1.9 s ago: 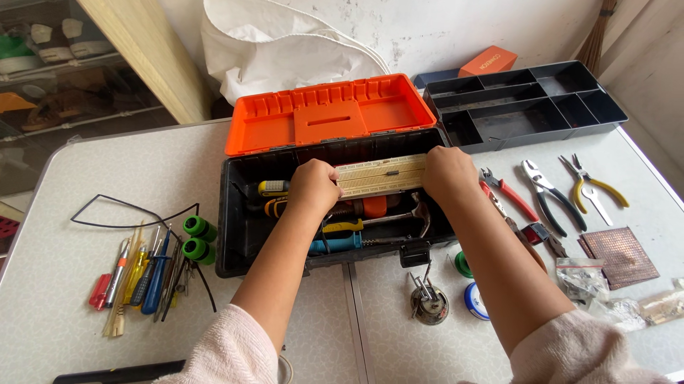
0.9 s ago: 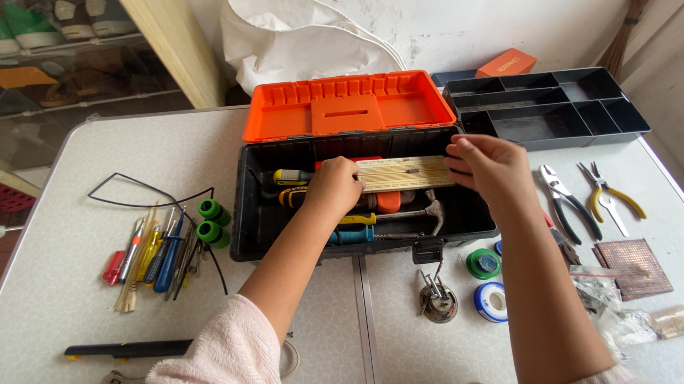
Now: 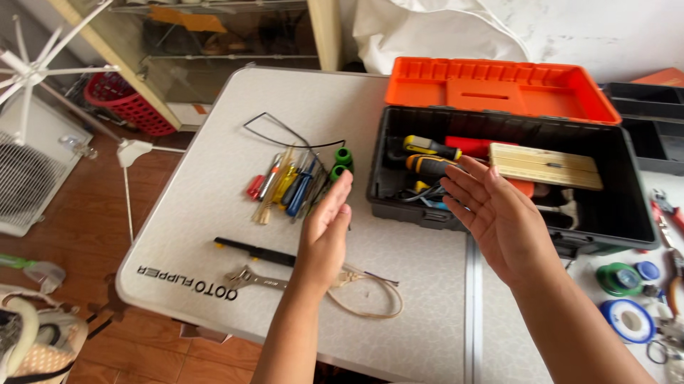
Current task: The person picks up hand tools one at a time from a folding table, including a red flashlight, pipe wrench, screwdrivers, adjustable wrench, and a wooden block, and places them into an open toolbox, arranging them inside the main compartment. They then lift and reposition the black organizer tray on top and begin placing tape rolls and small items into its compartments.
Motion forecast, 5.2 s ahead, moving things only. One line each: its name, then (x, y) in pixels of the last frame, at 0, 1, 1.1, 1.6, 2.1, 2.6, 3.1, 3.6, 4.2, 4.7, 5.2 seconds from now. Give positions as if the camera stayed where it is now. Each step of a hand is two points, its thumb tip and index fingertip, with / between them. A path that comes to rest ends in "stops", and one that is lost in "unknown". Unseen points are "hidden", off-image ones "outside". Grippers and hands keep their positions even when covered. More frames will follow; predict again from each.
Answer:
long black tool with yellow tips: (262, 253) (262, 253) (275, 256) (281, 236) (383, 178) (500, 185) (494, 185) (515, 215) (515, 206) (517, 202) (523, 212)
left hand: (348, 206)/(349, 174) (212, 259)/(217, 232) (224, 253)/(228, 233) (232, 238)/(232, 222) (317, 180)/(315, 156) (435, 182)/(432, 167) (435, 181)/(435, 169) (461, 214)/(460, 205) (463, 208)/(460, 204) (457, 188)/(463, 180) (346, 172)/(360, 147)
right hand: (494, 168)/(461, 162) (300, 276)/(301, 237) (303, 275)/(306, 249) (318, 245)/(322, 230) (437, 194)/(432, 173) (563, 204)/(560, 181) (542, 206)/(542, 187) (582, 233)/(568, 221) (580, 224)/(565, 208) (588, 206)/(580, 188) (610, 119)/(582, 110)

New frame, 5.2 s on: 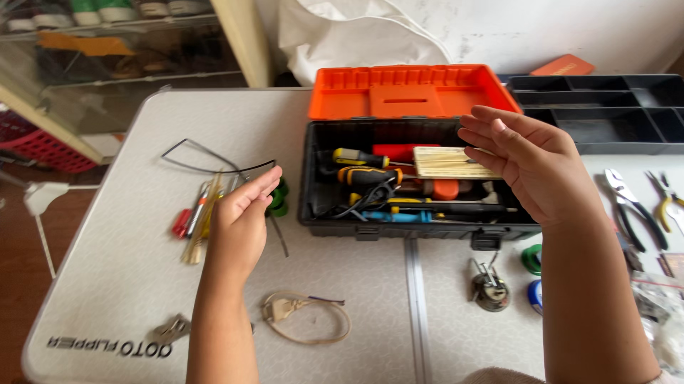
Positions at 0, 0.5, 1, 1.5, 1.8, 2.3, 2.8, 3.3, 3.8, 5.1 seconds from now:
silver adjustable wrench: (176, 329) (176, 329) (184, 330) (203, 327) (194, 333) (249, 266) (326, 180) stops
left hand: (266, 196)/(279, 168) (117, 303)/(134, 263) (159, 336)/(144, 313) (171, 340)/(169, 315) (165, 343)/(159, 312) (242, 239)/(249, 236) (316, 166)/(319, 163) (309, 191)/(301, 171) (280, 196)/(276, 178) (193, 164)/(202, 157)
right hand: (496, 121)/(476, 112) (296, 217)/(285, 202) (199, 333)/(203, 302) (224, 332)/(221, 317) (218, 335)/(217, 327) (243, 280)/(236, 269) (327, 187)/(326, 183) (324, 186)/(324, 186) (325, 194)/(332, 200) (333, 187)/(331, 175)

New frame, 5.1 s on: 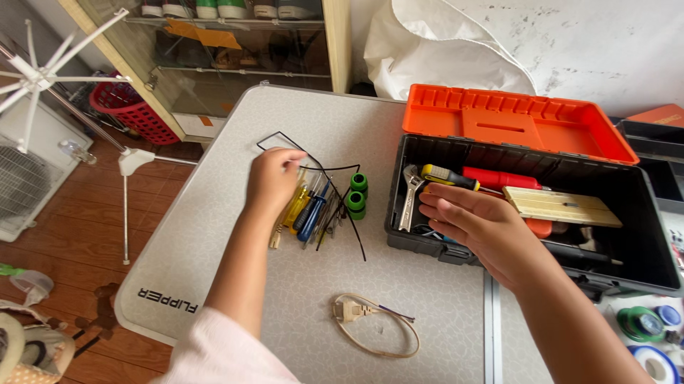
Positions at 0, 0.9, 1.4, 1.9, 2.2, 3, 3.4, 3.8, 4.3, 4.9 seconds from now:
bent black wire: (314, 163) (306, 165) (291, 146) (364, 94) (536, 88) (534, 166) (528, 210) (511, 224) (522, 220) (515, 225)
left hand: (299, 159)/(306, 154) (305, 160)/(307, 161) (287, 147)/(286, 144) (359, 104)/(354, 95) (532, 96)/(537, 86) (531, 167)/(531, 154) (516, 219)/(522, 187) (483, 217)/(490, 222) (505, 208)/(505, 204) (410, 229)/(411, 214)
right hand: (443, 202)/(434, 189) (489, 205)/(466, 194) (474, 225)/(451, 216) (559, 181)/(580, 128) (621, 146)/outside (575, 204)/(570, 168) (557, 223)/(538, 205) (541, 236)/(526, 210) (559, 228)/(549, 220) (545, 250)/(538, 239)

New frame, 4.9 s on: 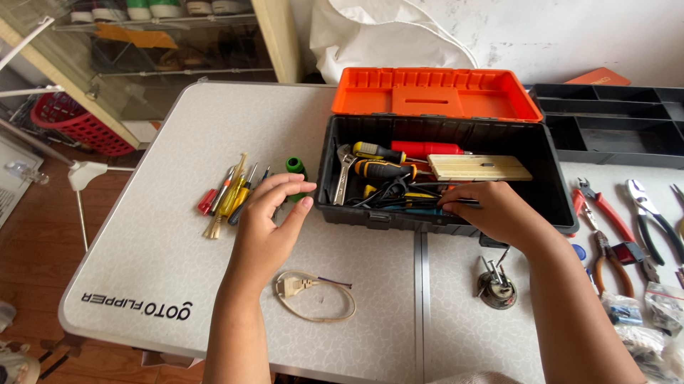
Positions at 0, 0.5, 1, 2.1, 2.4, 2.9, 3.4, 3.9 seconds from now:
coiled white power cord with plug: (314, 295) (314, 295) (314, 295) (310, 295) (315, 300) (324, 292) (452, 188) (469, 186)
left hand: (309, 202)/(312, 189) (277, 235)/(282, 223) (289, 247)/(295, 237) (299, 308)/(295, 283) (300, 308)/(298, 305) (312, 300)/(308, 300) (438, 194)/(435, 190) (458, 189)/(461, 188)
right hand: (448, 211)/(444, 202) (433, 201)/(423, 194) (438, 190)/(429, 171) (323, 311)/(318, 285) (327, 309)/(325, 297) (341, 302)/(335, 295) (474, 199)/(466, 187) (489, 191)/(481, 178)

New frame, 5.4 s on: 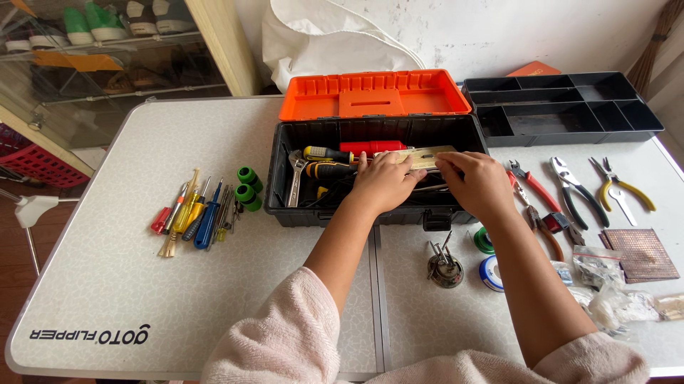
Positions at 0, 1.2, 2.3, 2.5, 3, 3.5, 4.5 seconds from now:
black organizer tray: (561, 107) (577, 102) (582, 95) (598, 86) (520, 69) (371, 131) (377, 159)
left hand: (423, 170)/(411, 157) (513, 105)/(507, 94) (501, 113)/(498, 91) (505, 102)/(507, 78) (374, 86)/(378, 74) (259, 158)/(262, 153) (278, 180)/(287, 169)
right hand: (439, 164)/(441, 154) outside (627, 121)/(609, 132) (672, 112)/(646, 125) (683, 89)/(641, 90) (494, 149)/(496, 136) (494, 185)/(495, 162)

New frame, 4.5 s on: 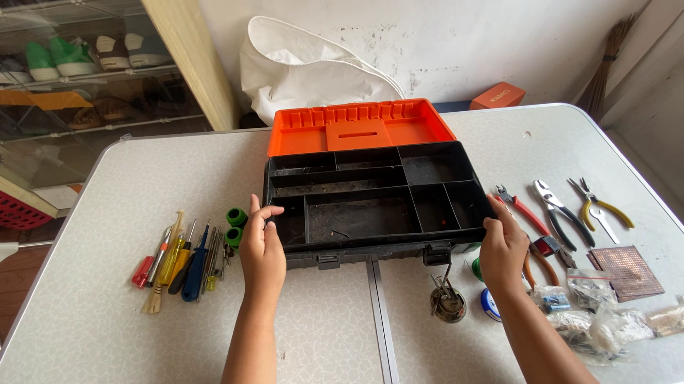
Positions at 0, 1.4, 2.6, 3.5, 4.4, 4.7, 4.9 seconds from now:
left hand: (271, 224)/(281, 211) (272, 220)/(264, 192) (433, 298)/(426, 273) (439, 291)/(429, 265) (446, 288)/(442, 280) (450, 292)/(445, 284) (455, 294)/(453, 285)
right hand: (492, 220)/(490, 196) (488, 228)/(501, 200) (449, 299)/(445, 290) (452, 290)/(447, 287) (463, 283)/(461, 287) (468, 281)/(465, 280) (463, 289)/(457, 284)

